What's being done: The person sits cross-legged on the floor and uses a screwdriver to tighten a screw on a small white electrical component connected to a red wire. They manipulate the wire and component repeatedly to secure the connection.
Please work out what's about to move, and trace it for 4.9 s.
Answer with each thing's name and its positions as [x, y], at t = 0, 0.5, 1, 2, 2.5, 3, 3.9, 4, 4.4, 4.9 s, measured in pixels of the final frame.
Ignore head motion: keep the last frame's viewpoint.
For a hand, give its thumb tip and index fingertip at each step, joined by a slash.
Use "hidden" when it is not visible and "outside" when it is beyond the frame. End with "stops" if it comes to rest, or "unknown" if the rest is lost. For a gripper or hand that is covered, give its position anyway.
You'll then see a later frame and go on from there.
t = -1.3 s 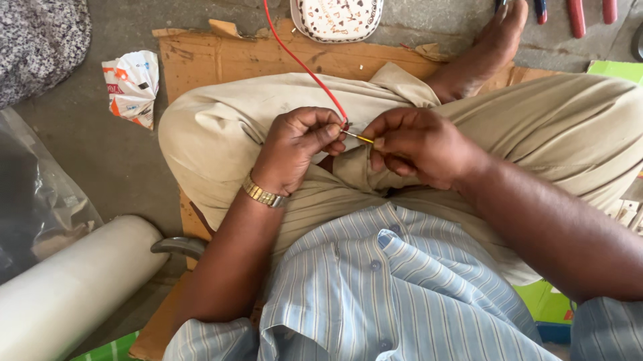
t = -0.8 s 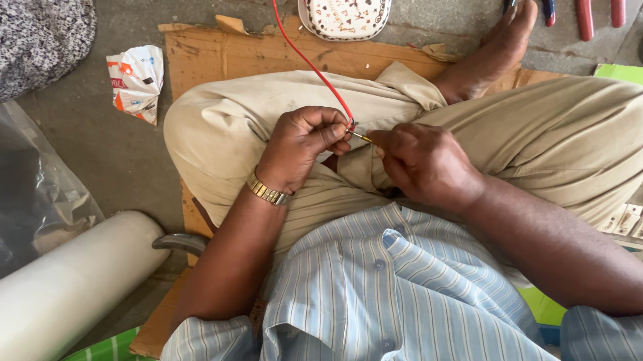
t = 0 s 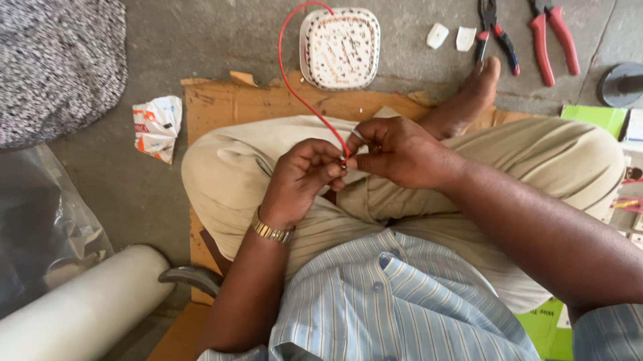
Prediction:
red wire with plug-pin connector: [284, 76] [279, 70] [283, 72] [281, 72] [280, 68] [290, 66] [254, 45] [254, 43] [251, 38] [275, 48]
white plastic plug cover: [465, 39] [465, 39] [465, 39] [465, 39] [465, 39] [465, 39] [465, 39] [469, 32] [474, 18] [254, 34]
left hand: [337, 167]/[339, 159] [333, 154]/[333, 153] [337, 156]/[335, 153] [323, 152]/[329, 149] [323, 160]/[324, 156] [328, 163]/[327, 154] [437, 60]/[441, 28] [442, 63]/[451, 33] [455, 45]/[469, 4] [228, 48]/[229, 33]
right hand: [350, 164]/[349, 156] [348, 147]/[350, 144] [355, 153]/[346, 143] [348, 154]/[348, 150] [349, 172]/[340, 140] [346, 171]/[341, 158] [279, 173]/[266, 161] [269, 184]/[258, 171] [265, 182]/[256, 172] [322, 110]/[320, 105]

